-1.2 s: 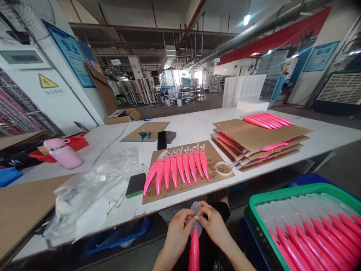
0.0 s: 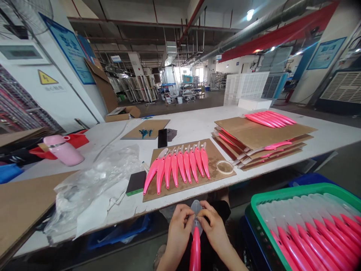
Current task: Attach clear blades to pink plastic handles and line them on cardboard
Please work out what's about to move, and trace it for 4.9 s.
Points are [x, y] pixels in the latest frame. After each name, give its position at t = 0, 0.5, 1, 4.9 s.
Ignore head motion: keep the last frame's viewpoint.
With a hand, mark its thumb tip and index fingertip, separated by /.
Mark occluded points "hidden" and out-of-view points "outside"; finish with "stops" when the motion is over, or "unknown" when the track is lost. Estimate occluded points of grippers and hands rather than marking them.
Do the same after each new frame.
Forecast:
pink plastic handle with clear oval blade: [196, 238] [196, 237] [195, 238] outside
left hand: [193, 215]/[196, 217] [195, 217]/[199, 218] [194, 217]/[197, 220] [208, 231]/[201, 253]
right hand: [200, 217]/[196, 220] [200, 216]/[198, 207] [198, 217]/[198, 221] unknown

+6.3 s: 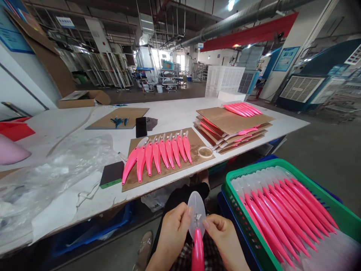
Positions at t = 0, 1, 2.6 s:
pink plastic handle with clear oval blade: [197, 236] [197, 233] [161, 193]
left hand: [190, 208]/[184, 224] [191, 215]/[193, 222] [149, 187]/[162, 181]
right hand: [201, 220]/[201, 230] [203, 266]/[190, 227] unknown

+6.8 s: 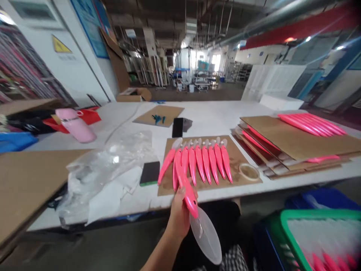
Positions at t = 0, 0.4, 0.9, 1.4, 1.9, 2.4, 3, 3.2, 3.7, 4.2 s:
pink plastic handle with clear oval blade: [192, 205] [220, 251] [227, 247] [225, 245] [223, 241] stops
white craft knife with blue ends: [222, 192] [241, 221] outside outside outside outside outside outside outside outside
left hand: [183, 186]/[192, 188] [211, 226]/[213, 214] [223, 224]/[223, 218] [220, 223]/[221, 226] [219, 223]/[220, 227] [219, 223]/[219, 220] stops

